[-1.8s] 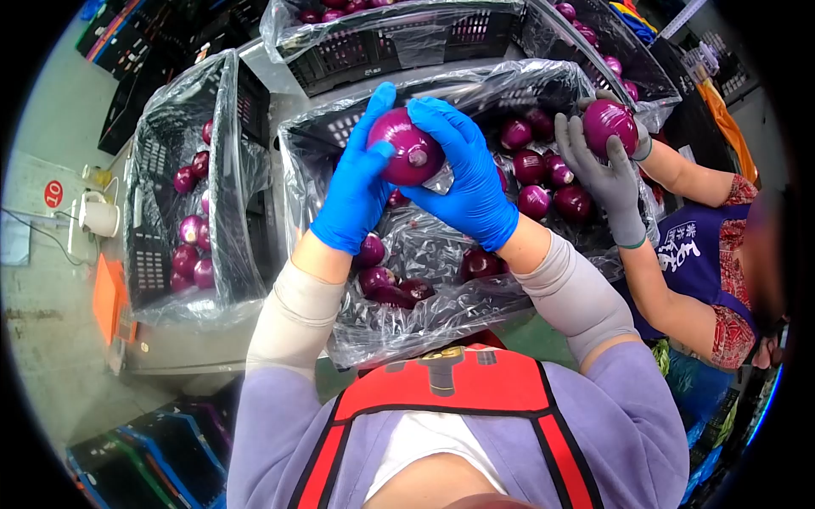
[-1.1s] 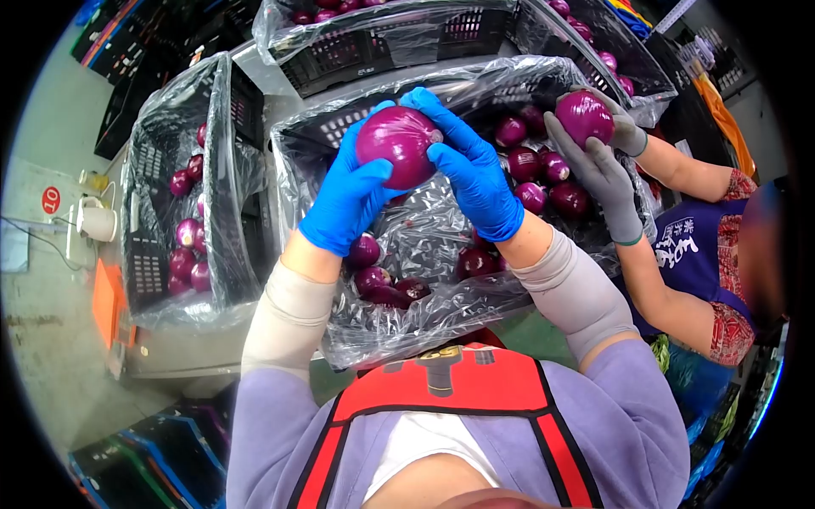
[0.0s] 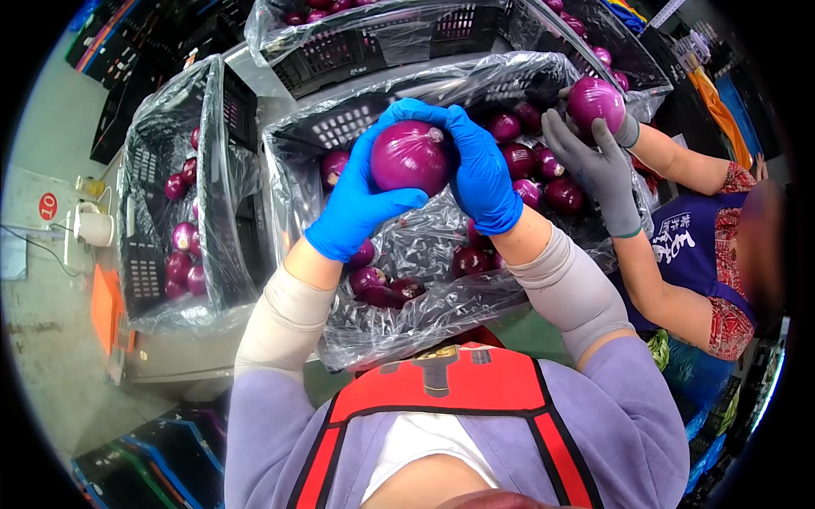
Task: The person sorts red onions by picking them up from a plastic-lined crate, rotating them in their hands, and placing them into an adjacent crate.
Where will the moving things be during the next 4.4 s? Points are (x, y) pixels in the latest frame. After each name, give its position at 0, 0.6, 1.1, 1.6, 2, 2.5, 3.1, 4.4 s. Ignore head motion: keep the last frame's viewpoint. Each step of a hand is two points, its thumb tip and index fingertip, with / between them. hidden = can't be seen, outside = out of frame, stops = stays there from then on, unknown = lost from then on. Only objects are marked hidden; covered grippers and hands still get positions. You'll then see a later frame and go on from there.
red onion: (411, 159) (418, 167) (406, 149) (405, 131) (417, 129) (426, 100) (417, 17) (422, 18)
left hand: (427, 202)/(402, 116) (431, 202)/(419, 119) (414, 180)/(397, 113) (403, 145)/(366, 109) (433, 164)/(408, 106) (416, 152)/(378, 98) (400, 204)/(391, 169) (401, 200)/(391, 164)
right hand: (457, 110)/(410, 110) (454, 105)/(426, 106) (459, 109)/(427, 103) (399, 156)/(427, 98) (399, 149)/(433, 93) (408, 127)/(451, 70) (396, 28)/outside (402, 22)/outside

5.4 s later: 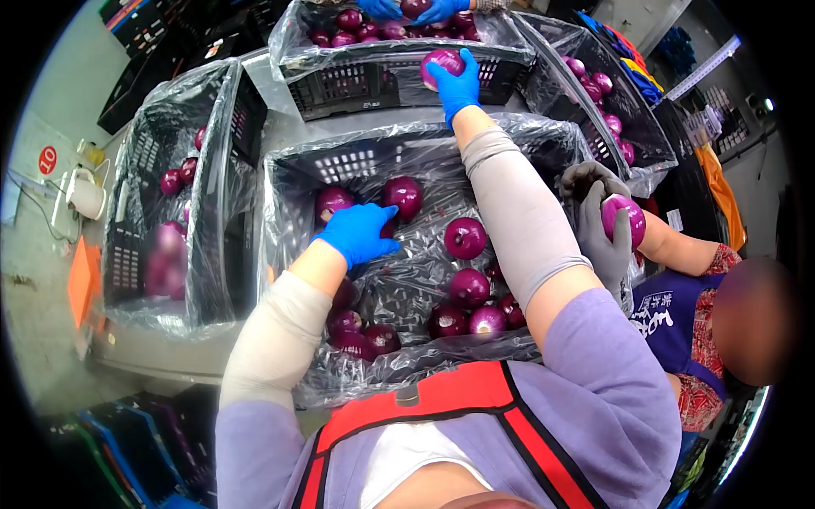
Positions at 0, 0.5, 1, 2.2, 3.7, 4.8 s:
red onion: (383, 225) (383, 225) (383, 225) (383, 225) (423, 238) (419, 210)
left hand: (395, 246)/(395, 207) (396, 246)/(396, 207) (397, 246)/(397, 207) (359, 209)/(355, 208) (389, 192)/(435, 188) (438, 276)/(366, 139)
right hand: (424, 67)/(462, 50) (425, 66)/(462, 49) (424, 66)/(463, 48) (425, 88)/(426, 73) (420, 269)/(443, 175) (474, 196)/(415, 179)

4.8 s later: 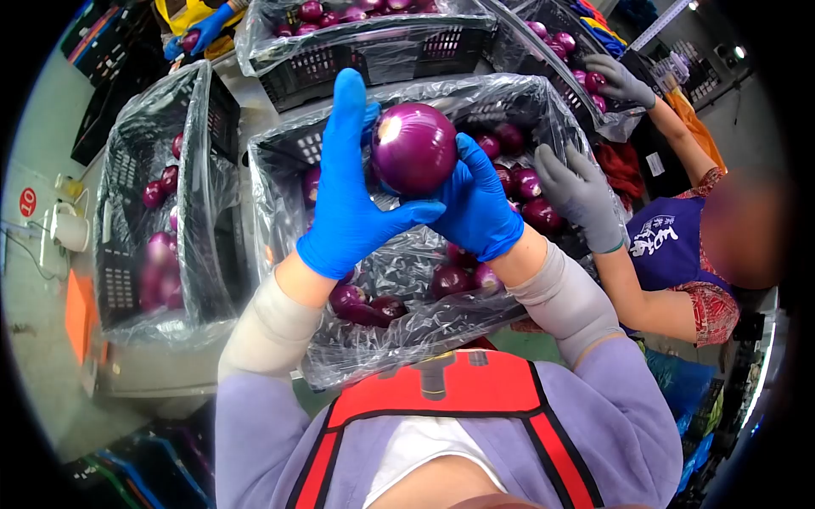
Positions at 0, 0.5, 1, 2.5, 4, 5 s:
red onion: (414, 149) (443, 153) (431, 149) (427, 155) (434, 166) (438, 167)
left hand: (442, 212)/(357, 84) (434, 219)/(383, 97) (398, 166)/(391, 126) (386, 168)/(391, 135) (372, 171)/(376, 140) (365, 159)/(366, 160)
right hand: (464, 132)/(403, 128) (491, 127)/(412, 129) (469, 128)/(414, 128) (466, 129)/(414, 131) (479, 134)/(408, 135) (489, 130)/(409, 137)

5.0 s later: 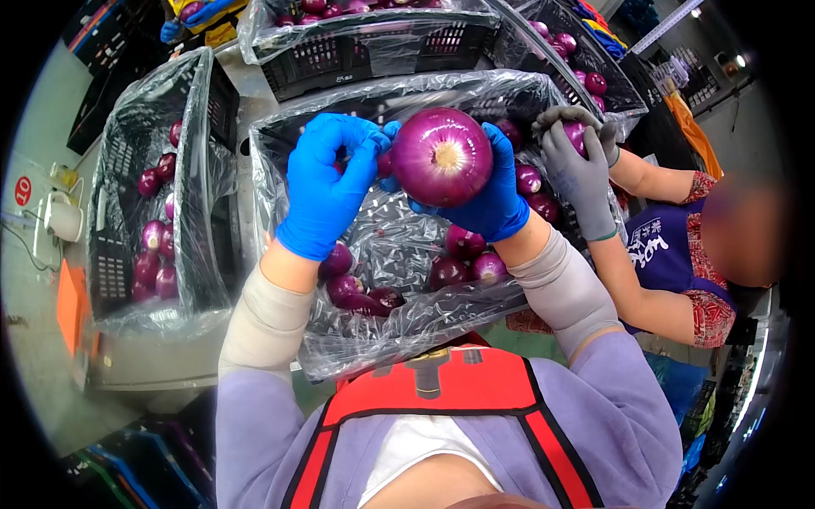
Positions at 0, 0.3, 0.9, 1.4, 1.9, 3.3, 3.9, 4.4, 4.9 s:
red onion: (442, 157) (443, 156) (409, 144) (142, 171) (153, 232) hidden hidden hidden hidden
red onion: (465, 239) (465, 239) (465, 239) (465, 239) (465, 241) (492, 160) (482, 163) (480, 153) (468, 144)
left hand: (373, 143)/(374, 144) (370, 145)/(367, 145) (430, 198)/(382, 84) (160, 174)/(125, 159) (173, 215)/(167, 232) (486, 227)/(451, 103) (468, 204)/(449, 126) (459, 190)/(416, 105) (396, 113)/(444, 133)
right hand: (496, 120)/(417, 124) (493, 118)/(418, 120) (467, 130)/(406, 130) (442, 170)/(432, 137) (459, 240)/(474, 219) (468, 173)/(443, 129) (457, 174)/(434, 126) (458, 162)/(436, 127) (495, 134)/(471, 97)

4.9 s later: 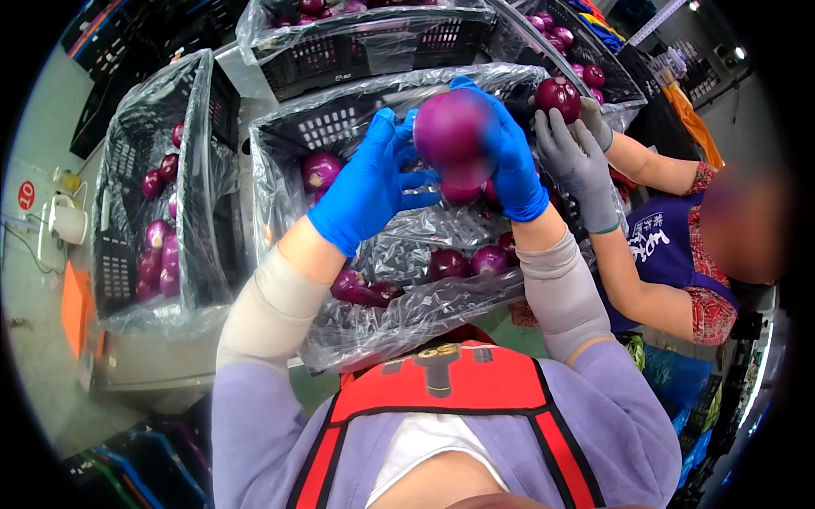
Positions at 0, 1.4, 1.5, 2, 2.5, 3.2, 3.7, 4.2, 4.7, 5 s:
red onion: (456, 132) (393, 141) (394, 141) (397, 142) (377, 120) (394, 121) (392, 115) (446, 124) (409, 121) (404, 119)
left hand: (386, 106)/(436, 125) (378, 127)/(423, 120) (364, 115)/(420, 118) (371, 121)/(425, 118) (326, 103)/(381, 97) (350, 112)/(385, 89) (417, 146)/(345, 63) (432, 161)/(387, 83) (390, 128)/(395, 95) (424, 159)/(363, 68)
right hand: (486, 124)/(462, 89) (427, 168)/(431, 155) (429, 164)/(434, 154) (428, 169)/(431, 140) (435, 145)/(446, 97) (432, 145)/(436, 110) (458, 123)/(407, 110) (491, 118)/(459, 82) (448, 145)/(477, 75) (474, 117)/(436, 99)

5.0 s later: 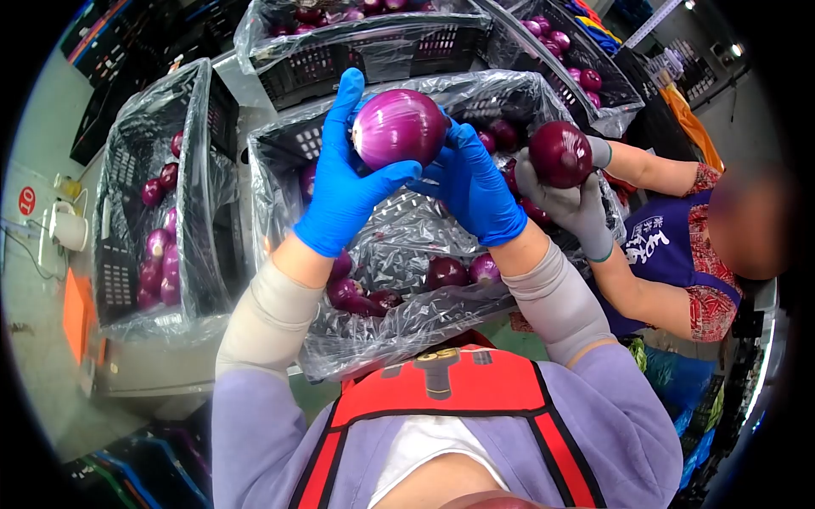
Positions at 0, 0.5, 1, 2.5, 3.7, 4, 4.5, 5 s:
red onion: (399, 131) (403, 147) (424, 127) (384, 162) (381, 154) (428, 68) (427, 43) (418, 35)
left hand: (419, 170)/(358, 79) (402, 149)/(382, 94) (368, 125)/(349, 99) (334, 118)/(397, 125) (397, 166)/(409, 137) (419, 145)/(426, 150) (423, 220)/(423, 191) (426, 220)/(427, 187)
right hand: (468, 127)/(431, 109) (411, 160)/(420, 118) (422, 144)/(449, 101) (391, 207)/(416, 121) (382, 202)/(407, 109) (405, 94)/(440, 47) (407, 57)/(451, 24) (398, 49)/(440, 17)

